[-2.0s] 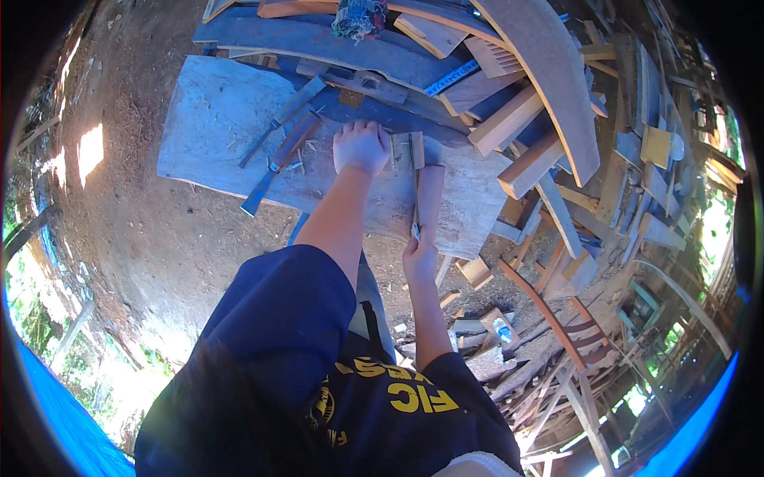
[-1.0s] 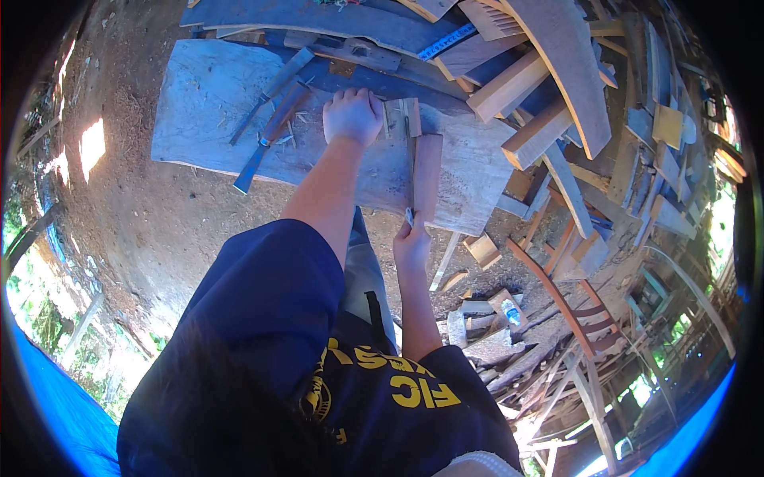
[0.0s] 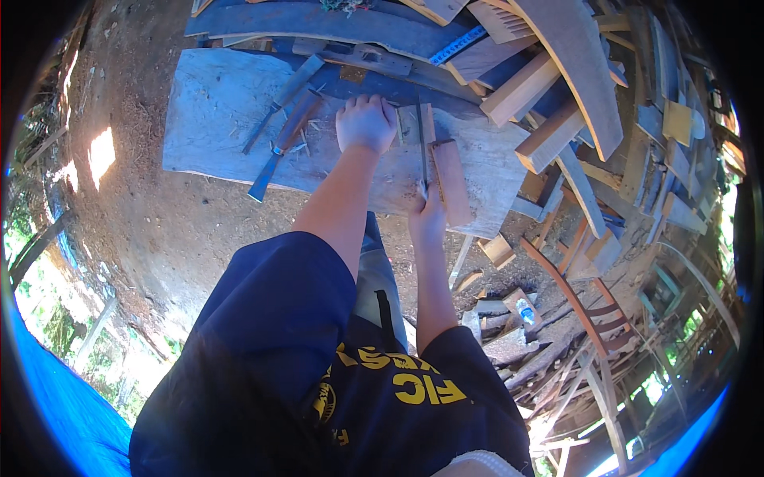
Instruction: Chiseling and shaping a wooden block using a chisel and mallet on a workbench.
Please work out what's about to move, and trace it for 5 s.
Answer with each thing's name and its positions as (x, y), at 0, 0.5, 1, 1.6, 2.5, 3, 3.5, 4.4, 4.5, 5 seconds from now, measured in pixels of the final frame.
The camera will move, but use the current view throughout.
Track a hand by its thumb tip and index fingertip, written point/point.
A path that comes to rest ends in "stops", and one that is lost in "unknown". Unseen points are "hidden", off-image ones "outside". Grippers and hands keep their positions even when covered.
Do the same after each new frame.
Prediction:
notched wooden block: (407, 125) (407, 125) (407, 123) (407, 125) (407, 124) (388, 136) (388, 136) (395, 130) (399, 128) (388, 142)
hacksaw blade with cloth-wrapped grip: (423, 161) (424, 140) (425, 173) (429, 156) (439, 264) (491, 236) (518, 193) (541, 239) (541, 233) (521, 209)
left hand: (384, 103)/(377, 108) (387, 104)/(379, 109) (384, 103)/(378, 106) (386, 102)/(379, 107) (389, 101)/(382, 100) (340, 74)/(358, 88) (457, 250)/(482, 220) (375, 152)/(367, 112) (382, 153)/(370, 112) (365, 137)/(363, 144)
right hand: (420, 193)/(424, 183) (421, 173)/(425, 165) (424, 207)/(428, 196) (428, 189)/(432, 179) (430, 292)/(431, 299) (438, 268)/(441, 268) (487, 199)/(470, 175) (517, 250)/(522, 219) (510, 248)/(515, 219) (488, 230)/(490, 206)

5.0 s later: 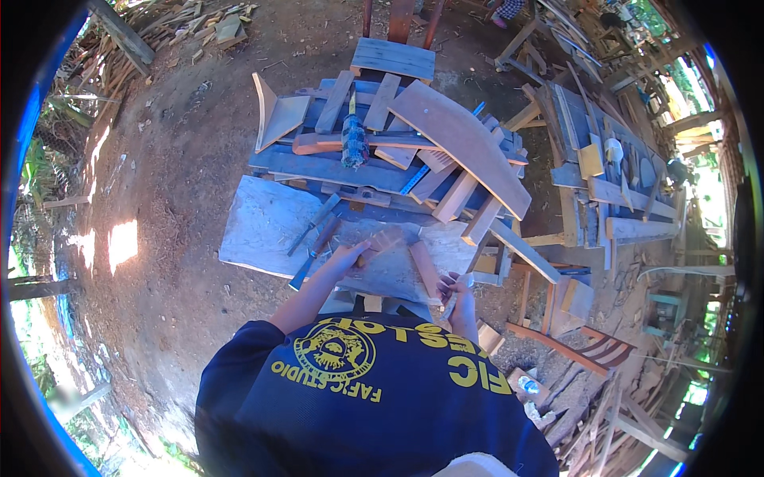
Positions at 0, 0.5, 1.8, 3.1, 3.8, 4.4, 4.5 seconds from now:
notched wooden block: (382, 242) (371, 247) (401, 264) (402, 263) (378, 288) (365, 282) (365, 282)
hacksaw blade with cloth-wrapped grip: (470, 268) (461, 259) (519, 241) (490, 239) (460, 272) (453, 321) (451, 327)
left hand: (368, 243)/(366, 250) (365, 253)/(354, 248) (385, 285)/(383, 251) (388, 287)/(385, 242) (360, 295)/(375, 275) (346, 292)/(358, 271) (346, 293)/(359, 272)
right hand: (452, 286)/(451, 273) (440, 289)/(439, 277) (440, 264)/(469, 259) (443, 267)/(464, 258) (433, 289)/(438, 282) (439, 332)/(443, 327) (440, 372)/(442, 371)

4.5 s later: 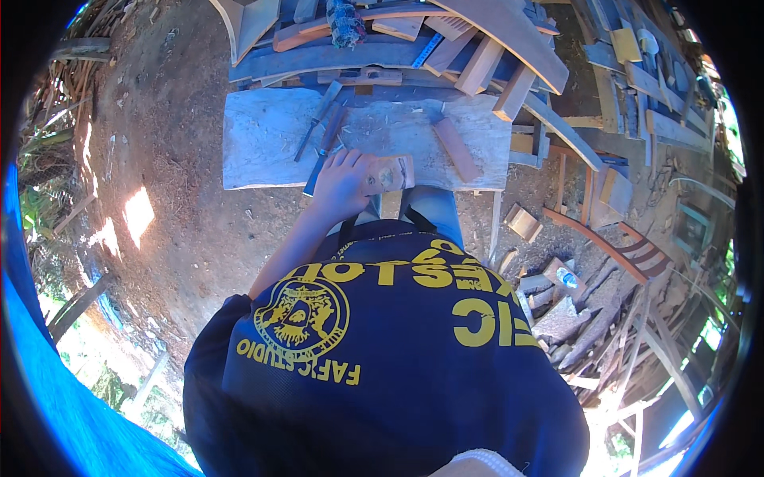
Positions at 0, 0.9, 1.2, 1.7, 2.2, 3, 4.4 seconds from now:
notched wooden block: (382, 174) (363, 190) (355, 189) (347, 186) (350, 186) (353, 184) (358, 180)
hacksaw blade with cloth-wrapped grip: (486, 213) (474, 286) (524, 269) (536, 268) (534, 271) (484, 283) (483, 276)
left hand: (362, 190)/(373, 162) (344, 203)/(355, 175) (338, 203)/(348, 175) (328, 201)/(339, 172) (332, 199)/(344, 170) (335, 199)/(346, 170) (342, 193)/(352, 166)
right hand: (477, 263)/(480, 261) (472, 324)/(464, 320) (518, 314)/(519, 306) (525, 325)/(523, 308) (524, 324)/(521, 310) (476, 284)/(473, 287) (464, 290)/(473, 287)

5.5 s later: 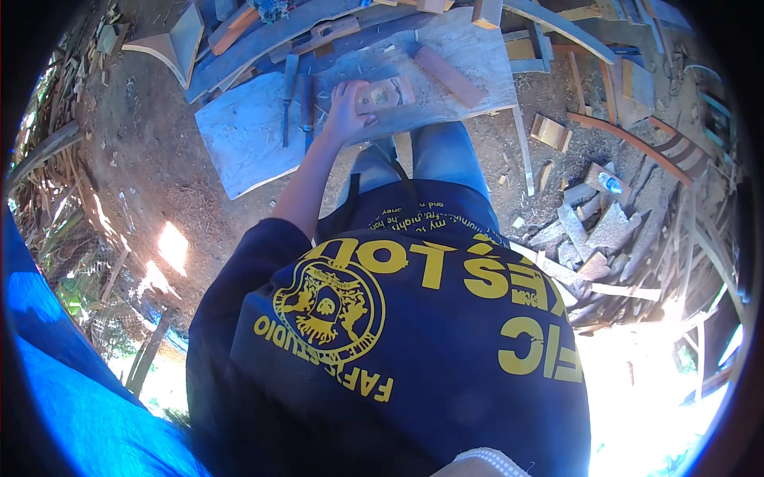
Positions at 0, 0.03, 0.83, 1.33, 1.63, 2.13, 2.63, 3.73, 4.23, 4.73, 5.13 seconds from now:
notched wooden block: (381, 95) (381, 93) (379, 75) (384, 69) (382, 70) (372, 74) stops
hacksaw blade with cloth-wrapped grip: hidden hidden (492, 137) (391, 63) (397, 75) (459, 66) (456, 51) (472, 49) stops
large chisel with brown wooden handle: hidden hidden hidden hidden hidden hidden hidden hidden outside (327, 66) (281, 121)
left hand: (375, 118)/(368, 86) (376, 115)/(369, 84) (385, 97)/(368, 67) (375, 65)/(367, 62) (374, 65)/(366, 62) (310, 72)/(284, 71) (307, 91)/(288, 89) outside outside (347, 93)/(352, 90) (311, 83)/(285, 77)
right hand: (503, 259)/(506, 258) (504, 259)/(507, 258) (489, 139)/(501, 132) (412, 105)/(416, 98) (424, 124)/(426, 117) (482, 105)/(495, 99) (464, 94)/(480, 78) (449, 109)/(461, 77) (446, 105)/(456, 77) stops

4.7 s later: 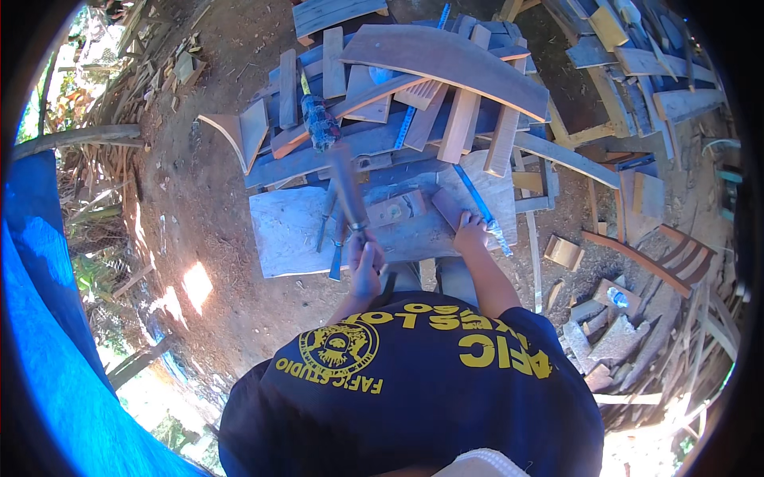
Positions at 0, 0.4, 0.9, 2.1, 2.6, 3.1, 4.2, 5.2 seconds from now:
reddish wooden mallet block: (450, 211) (451, 209) (444, 195) (449, 203) (449, 199) (447, 201) (496, 228) (580, 167)
large chisel with brown wooden handle: (355, 215) (315, 255) (457, 215) (470, 198) (471, 204) (465, 200) (466, 188) (467, 189)
left hand: (366, 241)/(371, 237) (339, 232)/(322, 220) (470, 221)/(462, 206) (492, 208)/(491, 191) (490, 214)/(492, 202) (486, 204)/(489, 189) (484, 188)/(483, 179) (484, 185)/(484, 177)
right hand: (460, 233)/(470, 211) (457, 234)/(471, 211) (454, 232)/(465, 211) (453, 230)/(456, 212) (454, 227)/(458, 211) (450, 229)/(458, 214) (508, 236)/(505, 231) (586, 168)/(584, 170)

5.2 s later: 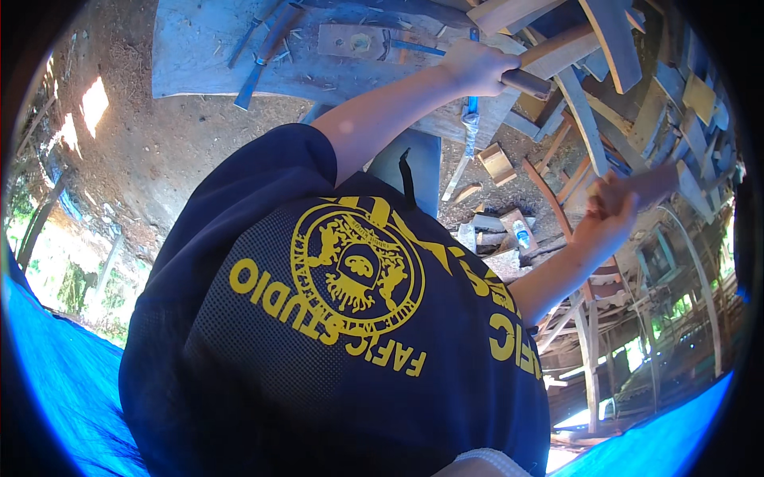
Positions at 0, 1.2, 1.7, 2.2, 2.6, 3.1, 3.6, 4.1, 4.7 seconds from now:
notched wooden block: (358, 42) (358, 42) (377, 48) (351, 53) stops
reddish wooden mallet block: (639, 188) (560, 167) (530, 159) (552, 171) (555, 174) (549, 161) (546, 159) (543, 141) (595, 219)
large chisel with brown wooden handle: (477, 68) (472, 70) (475, 84) (477, 99) (477, 81) (473, 79) (475, 78) (469, 87) (473, 85)
left hand: (501, 79)/(508, 71) (491, 84)/(506, 75) (383, 38)/(362, 6) (502, 118)/(504, 102) (502, 101)/(505, 87) (502, 100)/(502, 86) (501, 102)/(505, 90) (493, 105)/(493, 92) (498, 104)/(499, 93)
right hand: (631, 181)/(621, 172) (564, 175)/(553, 164) (528, 168)/(522, 164) (551, 179)/(544, 173) (551, 184)/(549, 182) (545, 172)/(542, 169) (542, 169)/(541, 167) (540, 179)/(555, 173) (553, 197)/(559, 190)

